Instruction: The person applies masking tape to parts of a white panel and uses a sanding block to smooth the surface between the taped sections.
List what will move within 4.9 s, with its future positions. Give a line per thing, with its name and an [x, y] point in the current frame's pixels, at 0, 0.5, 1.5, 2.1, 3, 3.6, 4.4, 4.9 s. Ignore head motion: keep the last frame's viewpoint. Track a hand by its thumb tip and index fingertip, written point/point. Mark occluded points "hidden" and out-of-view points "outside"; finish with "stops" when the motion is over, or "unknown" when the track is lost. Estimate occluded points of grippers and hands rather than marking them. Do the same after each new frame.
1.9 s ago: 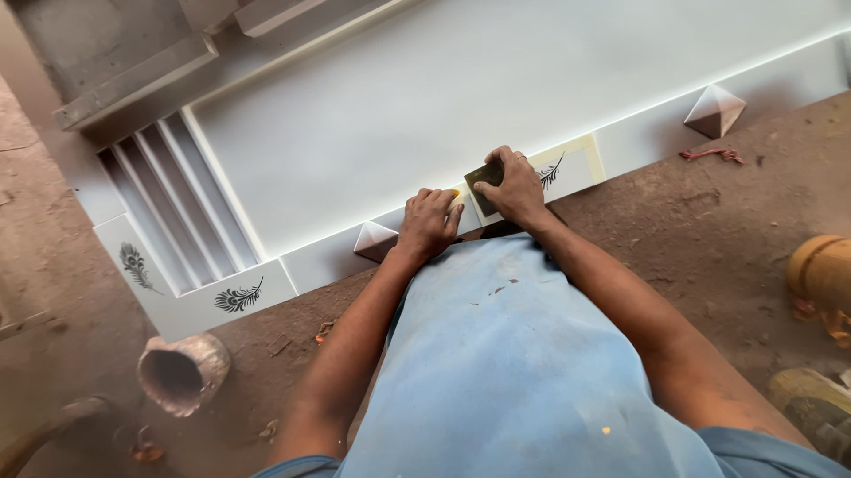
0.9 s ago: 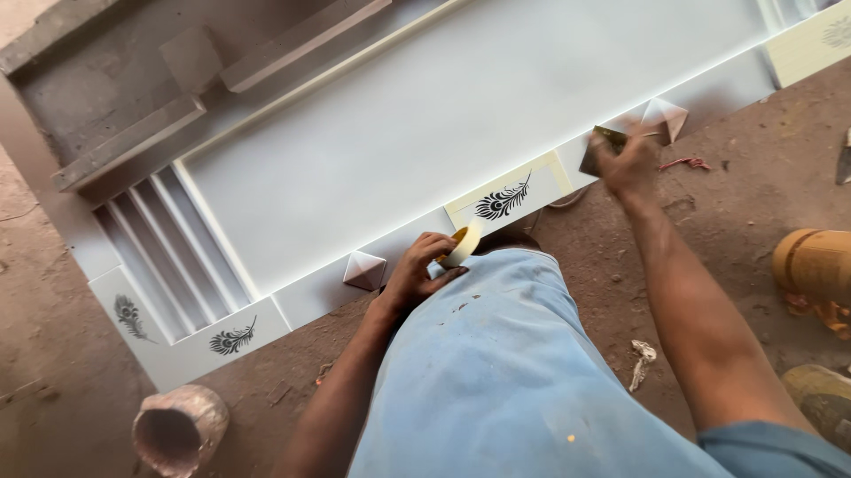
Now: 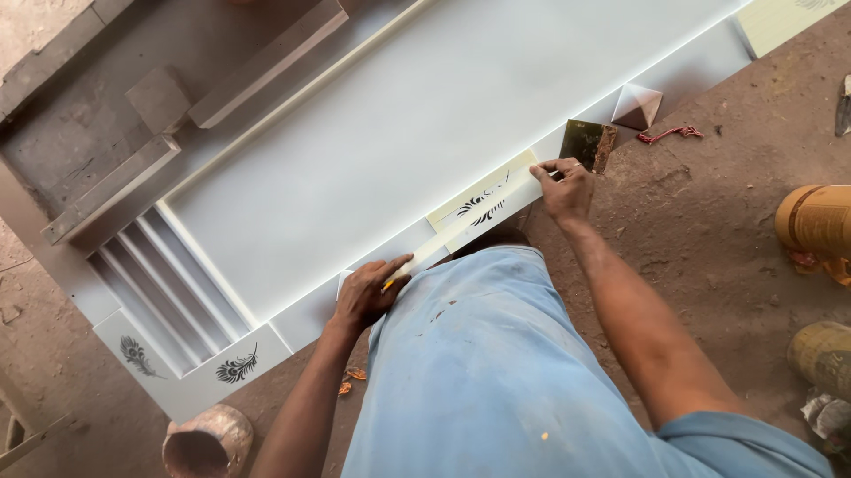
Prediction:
left hand: [407, 280]/[409, 257] [402, 264]/[407, 245] [404, 269]/[408, 244] [401, 316]/[416, 308] [413, 281]/[423, 258] [414, 271]/[423, 247] [417, 270]/[424, 247] [411, 303]/[423, 293]
right hand: [534, 169]/[539, 171] [531, 167]/[555, 162] [435, 275]/[438, 220] [439, 262]/[436, 225] [537, 178]/[538, 178] [545, 167]/[572, 156] [437, 232]/[459, 196] [450, 224]/[471, 194]

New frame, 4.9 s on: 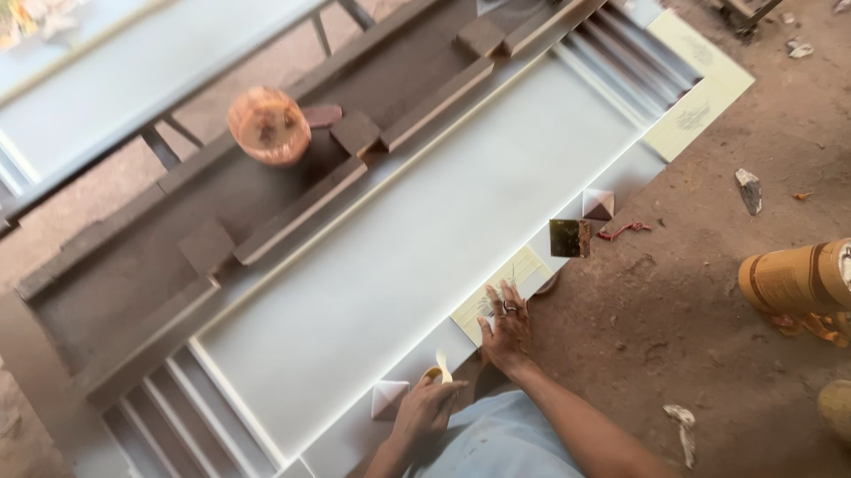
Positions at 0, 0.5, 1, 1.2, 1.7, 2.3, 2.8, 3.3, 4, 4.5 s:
roll of masking tape: [436, 377] [463, 381] [444, 372] [443, 370] [438, 368] [437, 372] [455, 389] [439, 410] [468, 357] [468, 357]
left hand: [456, 396]/[464, 385] [472, 396]/[475, 379] [455, 374]/[458, 350] [453, 371]/[457, 348] [450, 375]/[458, 347] [453, 377]/[457, 356] [476, 422]/[491, 407] [453, 409]/[453, 383] [474, 355]/[475, 341] [473, 359]/[476, 341]
right hand: [473, 319]/[486, 289] [487, 348]/[490, 348] [540, 276]/[545, 277] [539, 273]/[545, 273] [535, 267]/[569, 240] [466, 334]/[487, 296] [495, 326]/[494, 334] [531, 309]/[536, 312] [544, 278]/[550, 274] [547, 275]/[551, 271]

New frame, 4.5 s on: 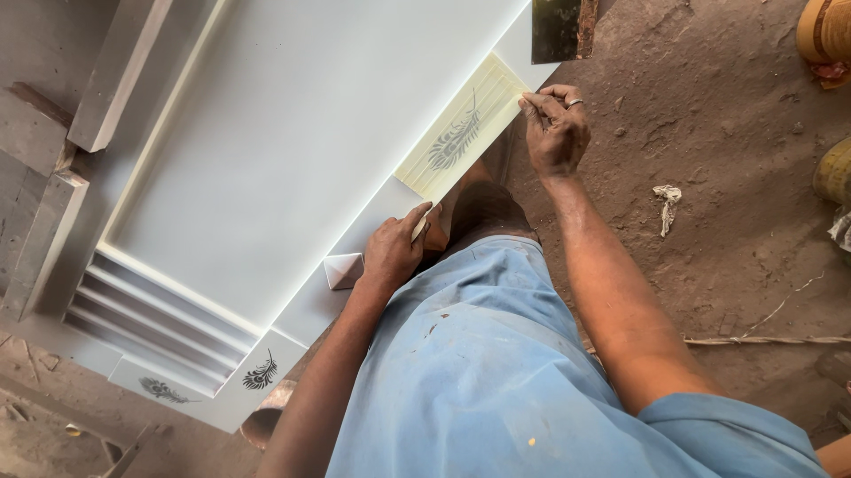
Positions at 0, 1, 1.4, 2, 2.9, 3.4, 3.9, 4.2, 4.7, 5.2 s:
roll of masking tape: [419, 227] [419, 231] [423, 228] [451, 254] [332, 323] [328, 310] [321, 310] [337, 296] outside outside
left hand: [425, 229]/[428, 205] [423, 230]/[428, 207] [432, 228]/[430, 210] [459, 263]/[462, 257] [350, 332]/[352, 324] [346, 321]/[346, 310] [341, 310]/[341, 300] [378, 338]/[371, 297] outside outside
right hand: [521, 101]/[529, 93] [530, 144]/[520, 98] [497, 185]/[464, 158] [474, 212]/[429, 193] [559, 56]/[527, 51] [457, 174]/[466, 161] [512, 120]/[525, 83] [497, 89]/[501, 52] [431, 168]/[419, 119] [418, 190]/[425, 180]

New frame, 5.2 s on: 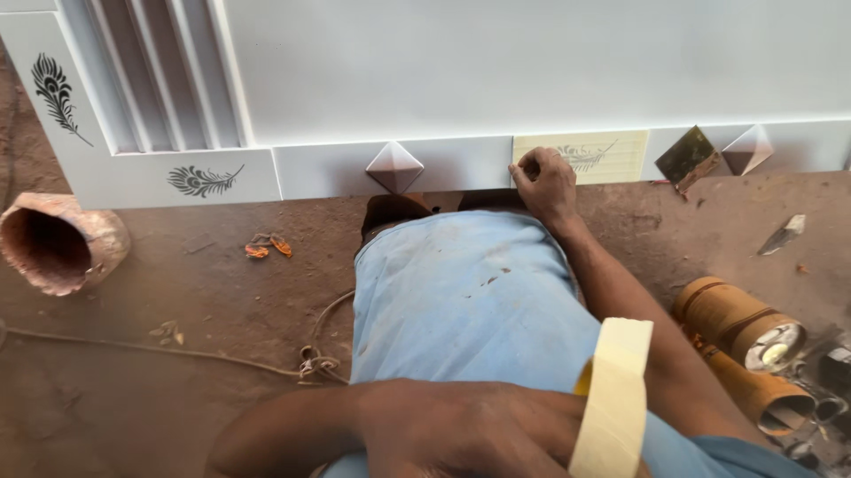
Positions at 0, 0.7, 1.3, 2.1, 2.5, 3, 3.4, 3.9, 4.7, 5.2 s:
dark square scraper block: [687, 159] [687, 159] [687, 159] [732, 162] [640, 197] [595, 228] [566, 249] [535, 270] [674, 240] [748, 234]
roll of masking tape: [606, 405] [450, 291] [542, 236] [383, 258] [513, 184] [416, 256] [431, 259] [321, 271] hidden hidden
left hand: outside [367, 441]/[477, 379] [532, 308]/[552, 271] [404, 254]/[382, 230] [498, 214]/[500, 164] [415, 279]/[399, 243] [415, 278]/[416, 254] [314, 280]/[313, 268] [504, 140]/[494, 133] [591, 141]/[576, 136]
right hand: [515, 166]/[526, 164] [514, 175]/[525, 181] [589, 163]/[596, 168] [741, 161]/[740, 163] [614, 161]/[591, 135] [471, 194]/[465, 201] [419, 200]/[429, 196] [516, 235]/[505, 221] [672, 196]/[668, 206] [754, 208]/[740, 199]

